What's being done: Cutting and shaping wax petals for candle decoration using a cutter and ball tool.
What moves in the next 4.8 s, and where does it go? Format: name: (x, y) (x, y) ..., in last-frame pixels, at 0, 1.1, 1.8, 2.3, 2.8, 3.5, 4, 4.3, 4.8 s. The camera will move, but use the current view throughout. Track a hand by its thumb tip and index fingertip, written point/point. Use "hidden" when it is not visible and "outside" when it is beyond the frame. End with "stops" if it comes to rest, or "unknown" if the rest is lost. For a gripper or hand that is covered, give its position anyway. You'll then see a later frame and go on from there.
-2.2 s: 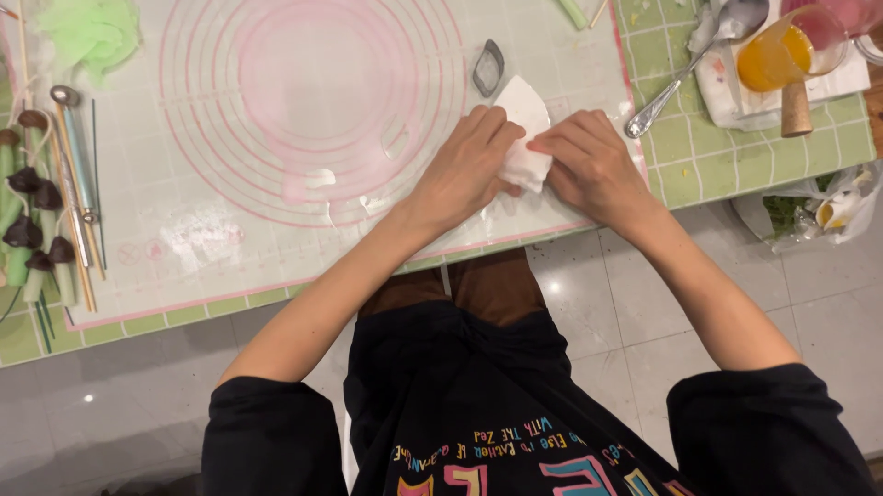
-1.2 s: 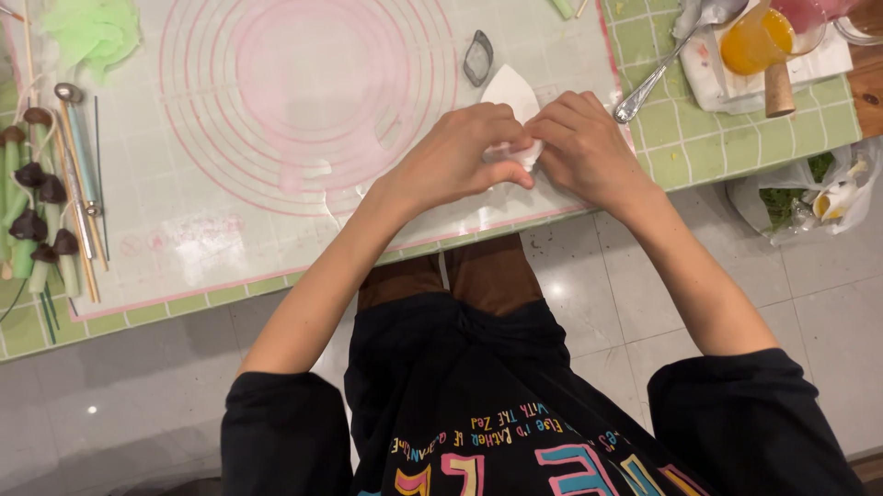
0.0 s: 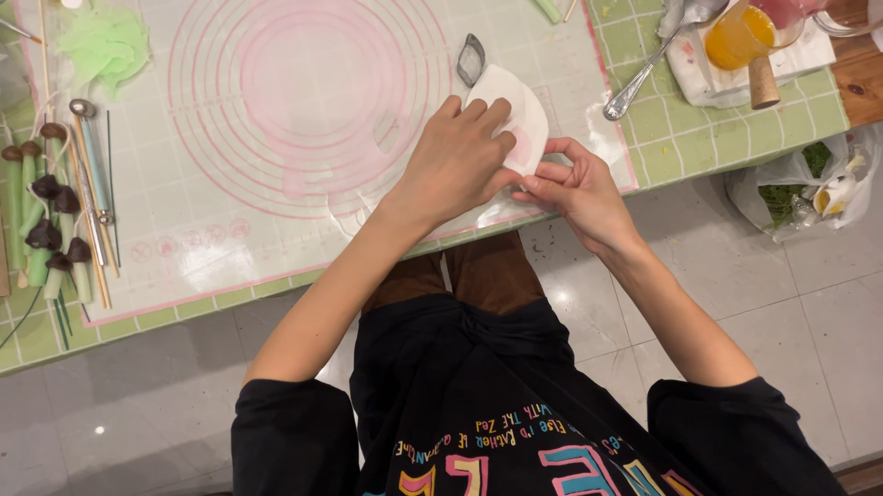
white leaf-shaped veiner mold half: (517, 118) (514, 115) (527, 141) hidden hidden hidden hidden hidden hidden
pale pink wax petal: (520, 146) hidden (515, 119) (494, 127) (483, 126) (495, 137) (507, 138) stops
ball tool with light blue handle: (92, 163) (92, 163) (92, 163) (92, 163) (92, 163) (54, 104) (463, 160) (470, 148) (470, 155)
left hand: (511, 185)/(498, 154) (517, 170)/(513, 156) (514, 124)/(505, 129) (512, 175)/(517, 151) (206, 179)/(206, 173) (85, 133)/(84, 132) (474, 167)/(459, 164) (478, 155)/(463, 159) (480, 158)/(465, 157)
right hand: (528, 180)/(531, 154) (536, 182)/(538, 153) (546, 176)/(548, 156) (566, 66)/(466, 51) (477, 83)/(447, 45) (548, 61)/(459, 46) (566, 73)/(477, 54) (575, 74)/(501, 52) (539, 81)/(503, 58)

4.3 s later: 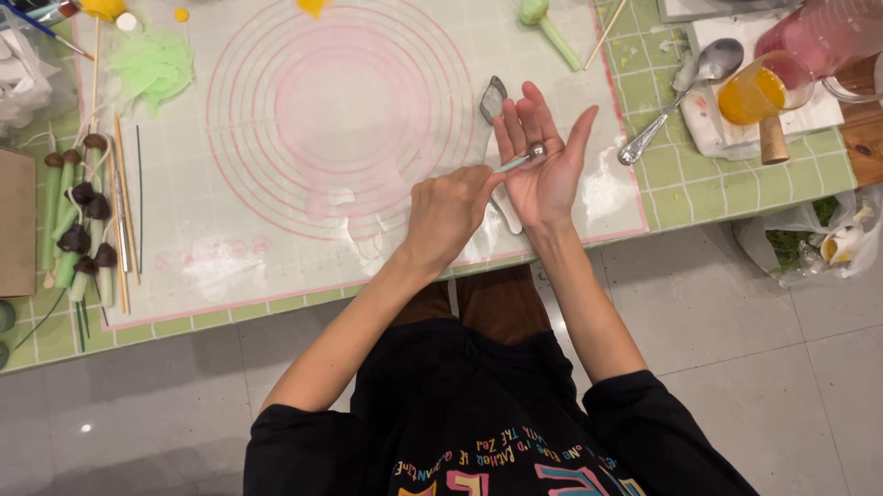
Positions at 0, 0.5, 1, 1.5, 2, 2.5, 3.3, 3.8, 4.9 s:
pale pink wax petal: (533, 158) (534, 165) (526, 155) (519, 145) (513, 147) (537, 169) stops
ball tool with light blue handle: (494, 172) (494, 178) (487, 172) (477, 155) (485, 135) (515, 150) (499, 185) (500, 194) (491, 181)
left hand: (501, 179)/(486, 182) (503, 182)/(489, 180) (498, 173)/(483, 177) (478, 153)/(473, 166) (499, 138)/(489, 127) (531, 169)/(522, 153) (503, 193)/(489, 193) (503, 198)/(494, 193) (497, 185)/(486, 188)
right hand: (597, 111)/(528, 87) (563, 115)/(529, 91) (565, 109)/(520, 86) (507, 147)/(516, 74) (567, 114)/(513, 74) (610, 112)/(520, 70) (611, 111)/(535, 82) (613, 116)/(544, 88) (624, 113)/(547, 75)

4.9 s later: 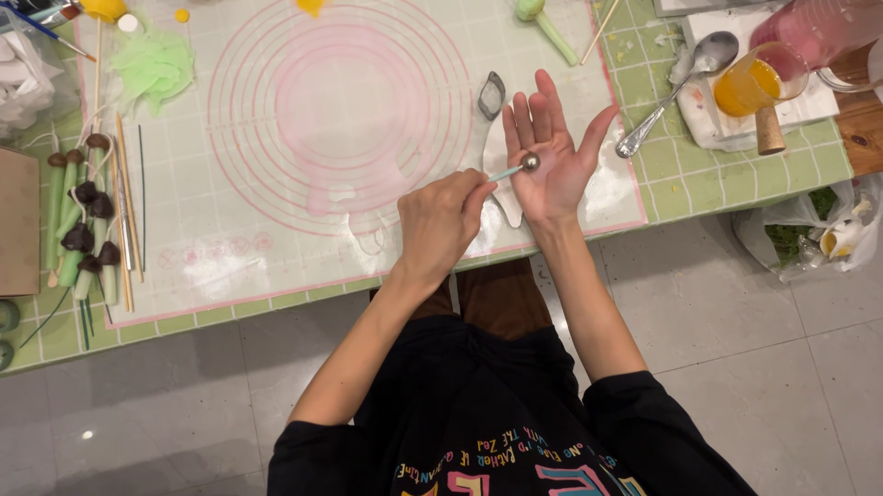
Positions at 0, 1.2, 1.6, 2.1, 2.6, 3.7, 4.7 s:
pale pink wax petal: (539, 168) (541, 165) (534, 167) (528, 156) (470, 183) (454, 181) (458, 191)
ball tool with light blue handle: (487, 180) (507, 201) (494, 194) (466, 212) (183, 225) (204, 228) (204, 228)
left hand: (493, 184)/(482, 187) (508, 205)/(501, 201) (498, 198)/(490, 196) (455, 213)/(449, 208) (194, 237)/(173, 218) (436, 172)/(434, 170) (437, 181)/(440, 170)
right hand: (618, 111)/(541, 75) (617, 110)/(530, 71) (548, 112)/(525, 85) (563, 96)/(515, 89) (476, 201)/(428, 107) (463, 178)/(438, 171) (467, 186)/(444, 189)

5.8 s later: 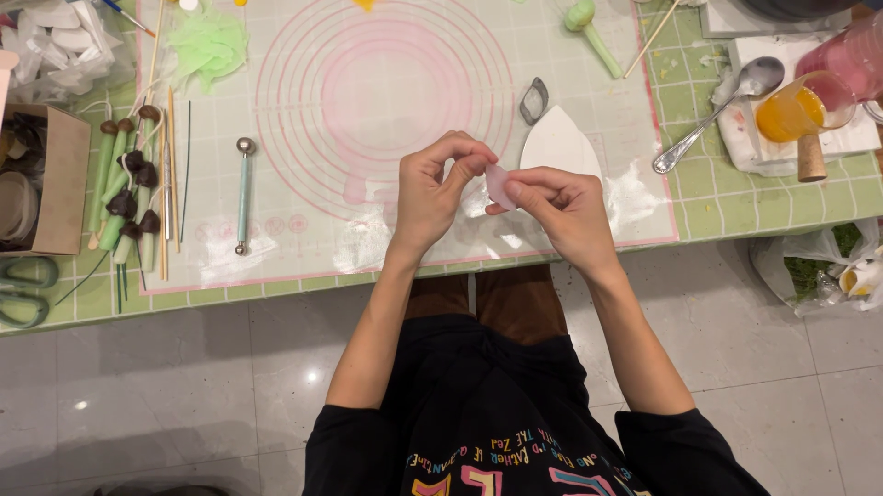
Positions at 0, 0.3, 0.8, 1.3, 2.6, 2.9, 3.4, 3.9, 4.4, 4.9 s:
white leaf-shaped veiner mold half: hidden hidden hidden hidden hidden hidden (576, 196) (576, 196) (580, 191) (580, 176)
pale pink wax petal: (499, 186) (507, 185) (509, 186) (524, 171) (505, 178) (454, 159) (265, 25) hidden hidden hidden
metal petal-shaped cutter: (534, 101) (534, 101) (534, 101) (534, 101) (534, 101) (534, 101) (534, 101) (534, 101) (532, 90) (411, 114)
left hand: (485, 159)/(490, 162) (483, 157)/(487, 158) (485, 156)/(488, 163) (502, 168)/(506, 164) (481, 176)/(467, 181) (444, 148)/(426, 139) (246, 12)/outside outside (516, 107)/(544, 68) (421, 146)/(423, 76)
right hand: (513, 187)/(500, 182) (520, 185)/(507, 180) (524, 189)/(511, 181) (538, 177)/(536, 161) (520, 174)/(518, 158) (516, 169)/(509, 156) (591, 148)/(601, 147) (633, 162)/(639, 153) (544, 227)/(553, 171) (562, 215)/(560, 181)

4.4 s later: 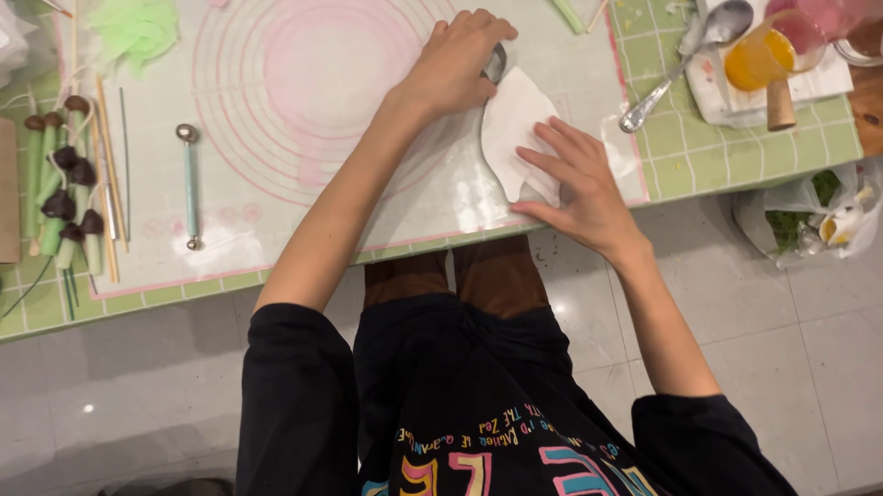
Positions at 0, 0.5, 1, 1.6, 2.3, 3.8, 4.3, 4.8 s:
metal petal-shaped cutter: (494, 63) (358, 104) (368, 149) (376, 141) (381, 138) (366, 148) (371, 153) (359, 135)
left hand: (480, 83)/(505, 38) (378, 135)/(371, 59) (381, 182)/(378, 123) (390, 168)/(375, 117) (389, 169)/(375, 124) (386, 177)/(366, 129) (380, 172)/(370, 121) (362, 143)/(354, 107)
right hand: (516, 212)/(520, 152) (533, 198)/(528, 163) (441, 163)/(435, 135) (401, 164)/(383, 114) (397, 165)/(384, 132) (403, 192)/(392, 84) (406, 192)/(393, 88) (396, 193)/(372, 98)

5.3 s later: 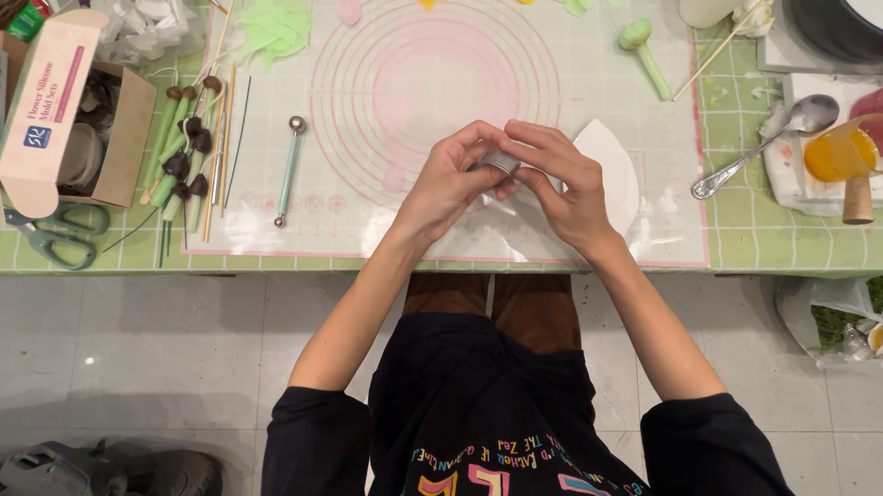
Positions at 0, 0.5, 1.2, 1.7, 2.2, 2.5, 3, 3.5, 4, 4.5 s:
white leaf-shaped veiner mold half: hidden hidden hidden hidden hidden hidden (633, 213) (707, 121) (674, 143) (672, 159)
pale pink wax petal: hidden (504, 176) (461, 144) (458, 132) (529, 125) (595, 133) (600, 164) (618, 214) (619, 223) (624, 225)
metal petal-shaped cutter: (494, 171) (499, 177) (439, 163) (324, 167) (328, 154) stops
left hand: (502, 174)/(510, 145) (511, 178)/(535, 142) (446, 152)/(445, 142) (302, 163)/(310, 132) (521, 133)/(527, 134) (582, 131)/(582, 124) (591, 157)/(592, 151) (622, 205)/(611, 204) (621, 210)/(611, 211) (619, 219)/(620, 201)
right hand: (518, 173)/(505, 143) (506, 196)/(504, 166) (484, 141)/(476, 136) (485, 133)/(474, 131) (554, 138)/(542, 127) (614, 158)/(603, 144) (604, 254)/(605, 213) (760, 137)/(717, 137) (737, 159)/(719, 143) (722, 183)/(710, 164)

